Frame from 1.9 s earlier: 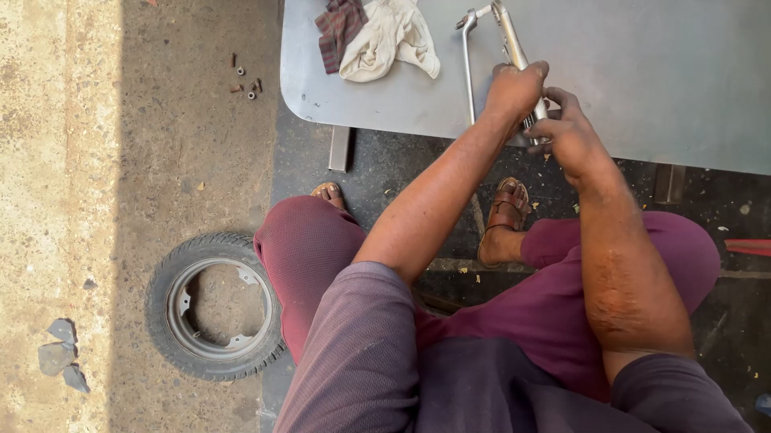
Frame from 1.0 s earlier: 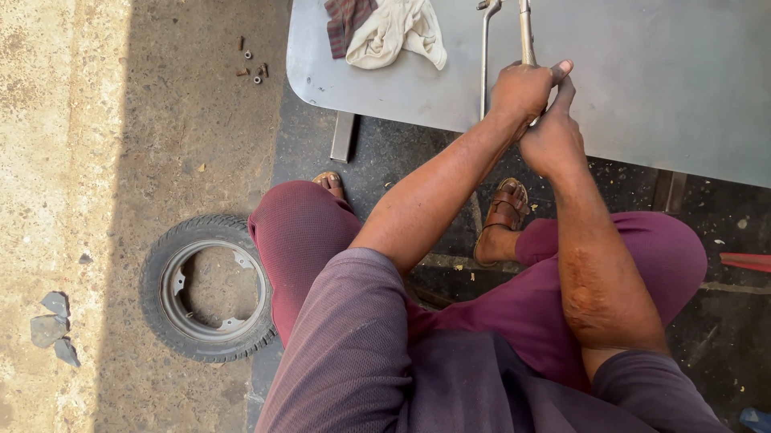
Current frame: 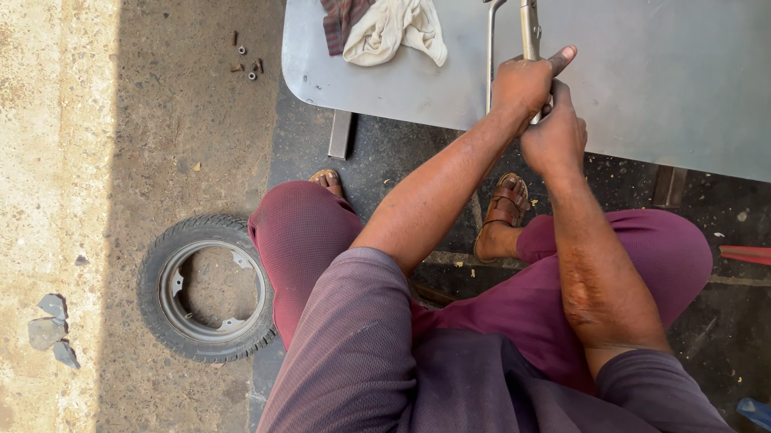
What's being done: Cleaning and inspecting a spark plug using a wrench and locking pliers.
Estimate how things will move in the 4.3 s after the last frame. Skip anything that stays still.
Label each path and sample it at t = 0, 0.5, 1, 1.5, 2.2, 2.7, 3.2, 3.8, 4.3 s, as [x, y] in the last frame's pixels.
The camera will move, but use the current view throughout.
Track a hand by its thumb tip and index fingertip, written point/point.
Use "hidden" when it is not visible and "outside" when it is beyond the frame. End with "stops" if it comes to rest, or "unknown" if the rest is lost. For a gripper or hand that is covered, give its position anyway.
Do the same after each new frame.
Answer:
silver offset ring wrench: [490, 60] outside [496, 61] [516, 64] [551, 91] [614, 143] [565, 159] [529, 140] [475, 147]
metal locking pliers: [531, 42] [554, 46] [550, 47] [572, 54] [612, 60] [673, 160] [661, 183] [612, 186] [581, 157]
white ceramic spark plug: hidden hidden hidden outside outside [686, 124] [648, 159] [597, 156] [535, 153]
left hand: [573, 49]/[548, 85] [556, 27]/outside [513, 23]/[513, 64] [533, 32]/[529, 81] [573, 42]/[570, 103] [648, 137]/[587, 189] [607, 154]/[551, 199] [586, 128]/[509, 183] [507, 150]/[467, 167]
right hand: [520, 119]/[549, 81] [509, 111]/[520, 93] [516, 111]/[520, 93] [532, 104]/[537, 99] [574, 94]/[591, 83] [670, 128]/[692, 130] [690, 130]/[707, 141] [650, 139]/[672, 151] [603, 131]/[628, 118]

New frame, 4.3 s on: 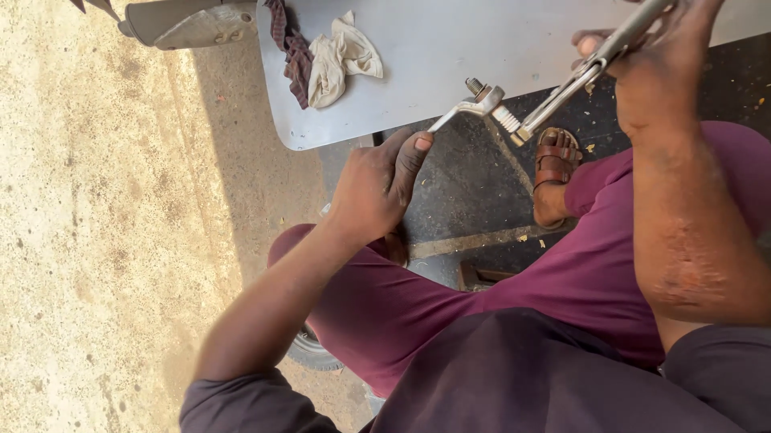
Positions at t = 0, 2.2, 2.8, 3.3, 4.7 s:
silver offset ring wrench: [434, 127] [353, 217] [354, 229] [402, 219] [455, 298]
metal locking pliers: [590, 70] [484, 189] [423, 163] [471, 173] [529, 237]
white ceramic spark plug: [494, 107] [326, 163] [318, 171] [402, 165] [476, 291]
left hand: [422, 137]/[415, 161] [324, 223]/[380, 236] [324, 228]/[380, 254] [376, 222]/[416, 254] [420, 304]/[431, 328]
right hand: [600, 23]/outside [619, 247]/[628, 208] [503, 206]/[480, 173] [473, 232]/[455, 211] [481, 170]/[493, 162]

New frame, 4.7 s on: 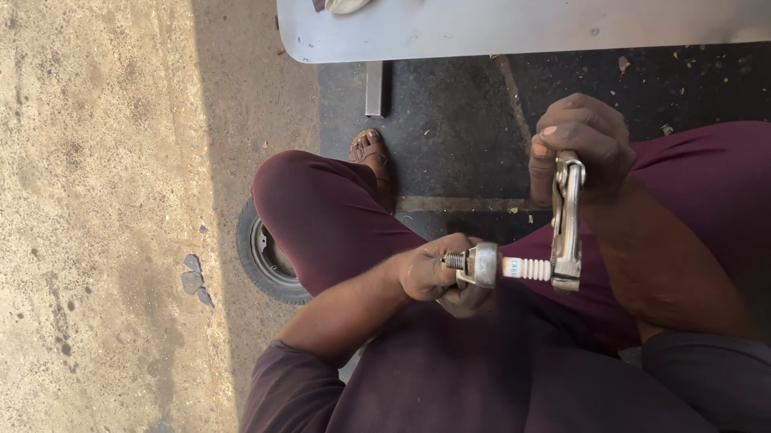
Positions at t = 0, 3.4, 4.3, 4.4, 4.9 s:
silver offset ring wrench: [475, 269] [363, 135] [437, 10] [447, 25] [410, 136]
metal locking pliers: [567, 219] [586, 155] [528, 70] [525, 62] [541, 74]
white ceramic spark plug: [500, 266] [487, 115] [478, 130] [477, 132] [470, 143]
left hand: [441, 270]/[439, 295] [436, 126]/[377, 132] [440, 39]/[433, 74] [447, 56]/[444, 93] [405, 147]/[385, 173]
right hand: [531, 135]/[551, 129] [673, 240]/[652, 199] [503, 136]/[534, 68] [484, 139]/[523, 63] unknown

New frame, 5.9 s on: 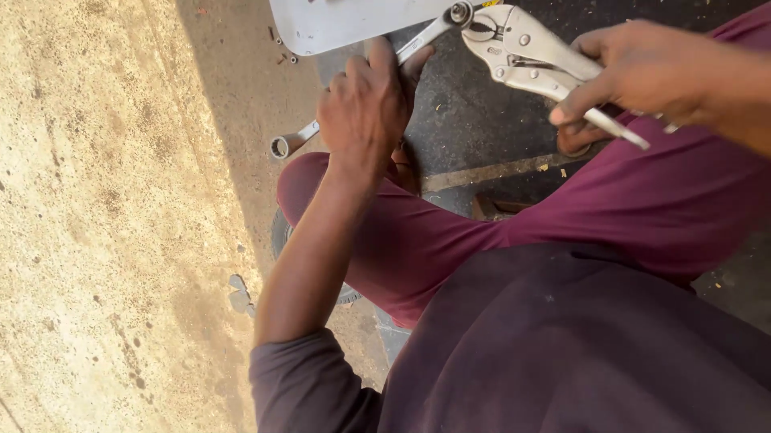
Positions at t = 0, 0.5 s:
silver offset ring wrench: [371, 82] [423, 125]
metal locking pliers: [548, 66] [506, 122]
white ceramic spark plug: [459, 14] [455, 75]
left hand: [432, 59]/[379, 74] [419, 140]/[433, 165]
right hand: [559, 113]/[556, 94] [473, 182]/[494, 124]

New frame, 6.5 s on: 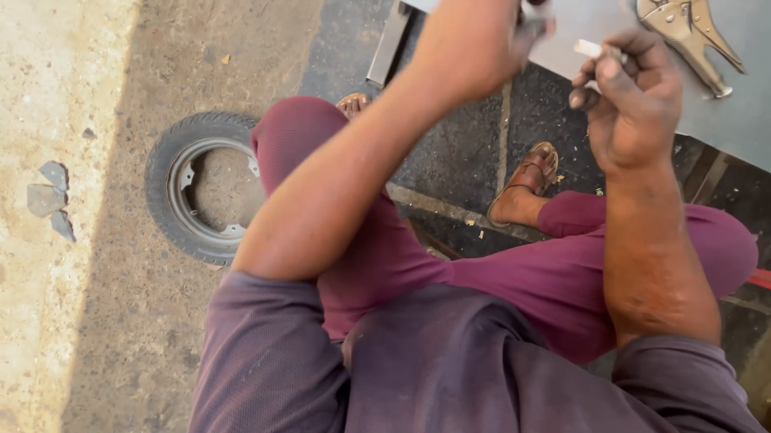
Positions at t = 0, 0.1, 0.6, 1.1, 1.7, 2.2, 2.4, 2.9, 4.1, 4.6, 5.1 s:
white ceramic spark plug: [601, 53] [613, 95] [596, 190] [599, 197] [595, 202] [598, 177] [587, 172] [570, 185] [575, 174] [568, 174] [544, 99]
left hand: [545, 18]/outside [562, 105]/[595, 51] [575, 185]/[606, 176] [572, 190]/[606, 185] [570, 196]/[603, 191] [565, 179]/[581, 159] [569, 182]/[587, 148] [551, 190]/[588, 147] [556, 195]/[577, 162] [545, 197]/[573, 168] [539, 116]/[543, 87]
right hand: [604, 68]/[611, 57] [625, 104]/[622, 87] [594, 191]/[601, 166] [592, 199]/[605, 166] [592, 202]/[607, 174] [598, 196]/[614, 168] [581, 192]/[607, 166] [548, 201]/[578, 172] [560, 191]/[595, 176] [563, 183]/[587, 171] unknown

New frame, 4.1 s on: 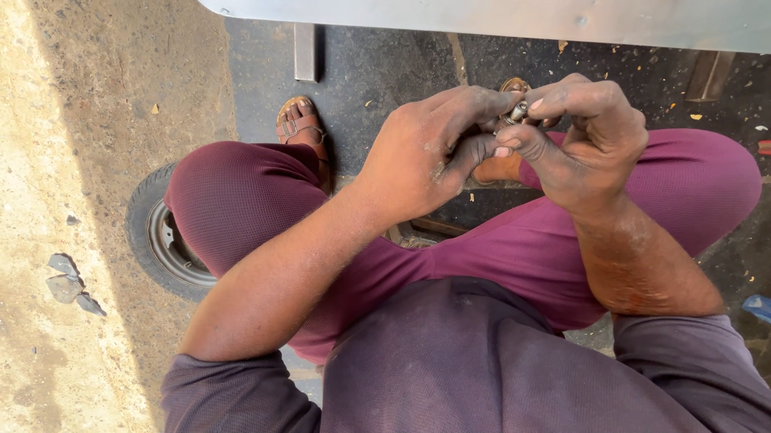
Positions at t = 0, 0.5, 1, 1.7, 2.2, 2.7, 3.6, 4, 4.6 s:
metal locking pliers: hidden hidden hidden outside outside [527, 65] [540, 69] [539, 72] [528, 47]
white ceramic spark plug: [516, 114] [510, 115] [461, 37] [491, 36] [472, 5] hidden hidden hidden hidden
left hand: [500, 145]/[509, 101] [492, 149]/[508, 108] [460, 58]/[457, 22] [483, 58]/[473, 19] [473, 26]/outside outside [427, 16]/outside [445, 13]/[458, 11] [452, 7]/[473, 18]

